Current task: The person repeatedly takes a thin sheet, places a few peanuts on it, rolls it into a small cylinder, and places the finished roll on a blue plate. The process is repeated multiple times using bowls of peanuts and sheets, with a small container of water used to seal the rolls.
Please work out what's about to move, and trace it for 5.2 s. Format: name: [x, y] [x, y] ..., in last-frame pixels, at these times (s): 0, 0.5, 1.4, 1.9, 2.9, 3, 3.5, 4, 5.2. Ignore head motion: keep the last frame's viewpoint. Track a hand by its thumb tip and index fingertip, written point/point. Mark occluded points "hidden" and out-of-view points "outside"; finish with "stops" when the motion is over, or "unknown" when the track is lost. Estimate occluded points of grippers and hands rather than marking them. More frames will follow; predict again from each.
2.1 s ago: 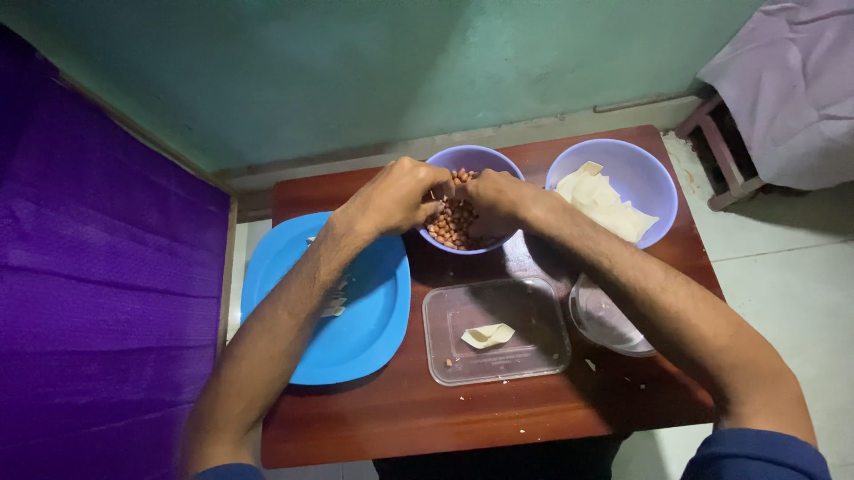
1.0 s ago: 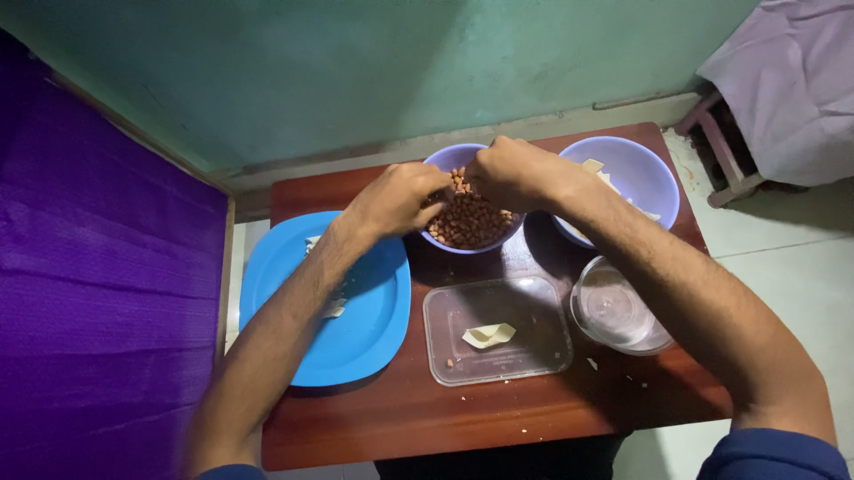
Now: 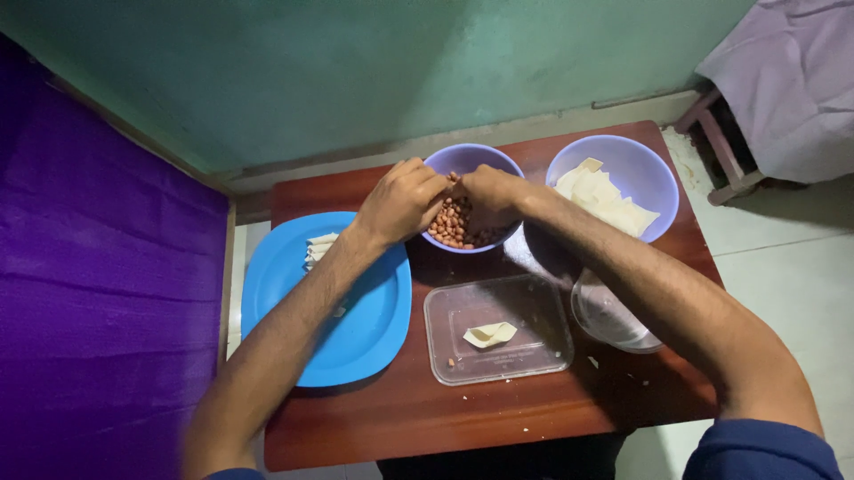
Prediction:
left hand: [443, 198]/[443, 190] [444, 194]/[442, 188] [445, 207]/[445, 197] [433, 202]/[447, 196] [444, 192]/[448, 194] [451, 192]/[450, 191] [485, 237]/[466, 186] [466, 226]/[463, 211] [467, 191]/[468, 185]
right hand: [470, 229]/[455, 208] [463, 183]/[460, 177] [488, 185]/[487, 187] [487, 201]/[481, 191] [486, 181]/[477, 182] [483, 182]/[483, 180] [487, 172]/[483, 172] [490, 173]/[484, 174] [503, 171]/[493, 171]

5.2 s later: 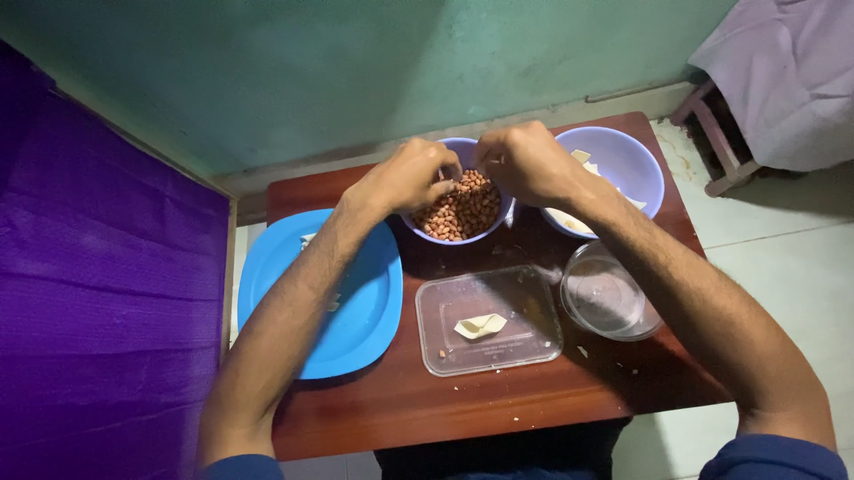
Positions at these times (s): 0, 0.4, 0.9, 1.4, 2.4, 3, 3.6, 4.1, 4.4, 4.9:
left hand: [455, 186]/[456, 180] [449, 177]/[448, 175] [471, 347]/[471, 337] [477, 340]/[476, 335] [478, 348]/[477, 345] [478, 353]/[477, 346] [482, 356]/[478, 347] [482, 345]/[477, 346] stops
right hand: [489, 165]/[479, 165] [485, 183]/[476, 180] [521, 273]/[506, 270] [504, 326]/[494, 322] [503, 349]/[486, 340] [501, 351]/[486, 344] [497, 351]/[490, 345] [493, 340]/[486, 341] stops

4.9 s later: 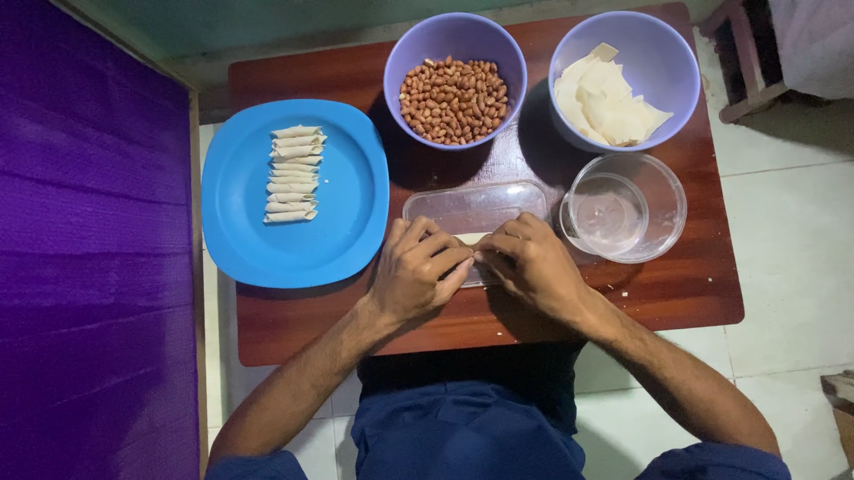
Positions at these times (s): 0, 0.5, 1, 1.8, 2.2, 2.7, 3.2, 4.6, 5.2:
thin cream-colored pastry wrapper: [471, 241] [471, 241] [470, 239] [470, 235] [470, 232] [470, 231] [470, 229] [472, 216] [470, 212]
left hand: [472, 257]/[470, 258] [469, 257]/[468, 256] [470, 253]/[466, 254] [469, 249]/[467, 249] [468, 249]/[468, 246] [469, 244]/[466, 244] [468, 241]/[466, 238] [467, 229]/[467, 226] [470, 225]/[464, 223]
right hand: [484, 256]/[480, 253] [485, 261]/[478, 252] [485, 259]/[479, 248] [485, 253]/[477, 244] [483, 253]/[477, 243] [484, 252]/[475, 240] [482, 250]/[476, 239] [477, 240]/[471, 225] [480, 229]/[475, 222]

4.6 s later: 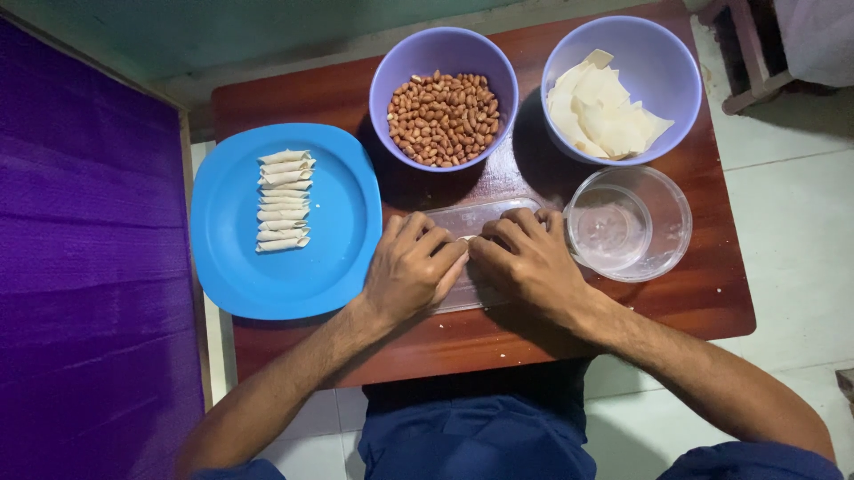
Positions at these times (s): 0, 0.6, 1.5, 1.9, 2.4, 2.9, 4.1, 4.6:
thin cream-colored pastry wrapper: [468, 239] [466, 234] [459, 232] [449, 251] [443, 261] [449, 273] [463, 261] [463, 269]
left hand: [464, 251]/[464, 248] [466, 247]/[461, 245] [459, 258]/[446, 263] [454, 272]/[465, 273] [447, 267]/[458, 263] [454, 276]/[451, 282] [464, 269]/[461, 275] [469, 266]/[461, 281]
right hand: [474, 263]/[468, 248] [478, 250]/[472, 243] [474, 241]/[476, 234] [460, 269]/[470, 257] [472, 285]/[473, 272] [468, 302]/[475, 267] [516, 314]/[522, 298] [489, 288]/[496, 288]

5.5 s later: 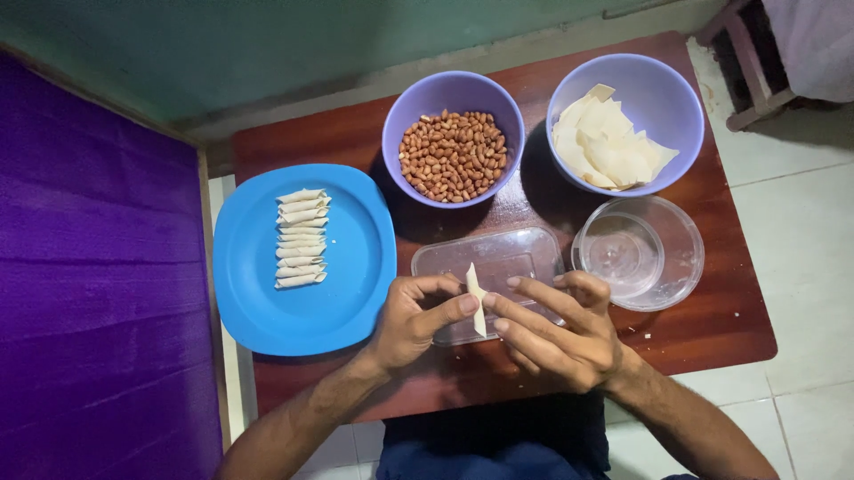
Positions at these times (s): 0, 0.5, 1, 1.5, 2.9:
thin cream-colored pastry wrapper: [476, 299] [472, 290] [462, 283] [454, 278] [449, 280]
left hand: [476, 300]/[477, 308] [476, 290]/[471, 300] [473, 289]/[465, 297] [465, 292]/[457, 299] [455, 285]/[461, 271]
right hand: [508, 340]/[503, 324] [488, 307]/[475, 273] [488, 299]/[463, 270] [478, 310]/[465, 267] [472, 279]/[467, 255]

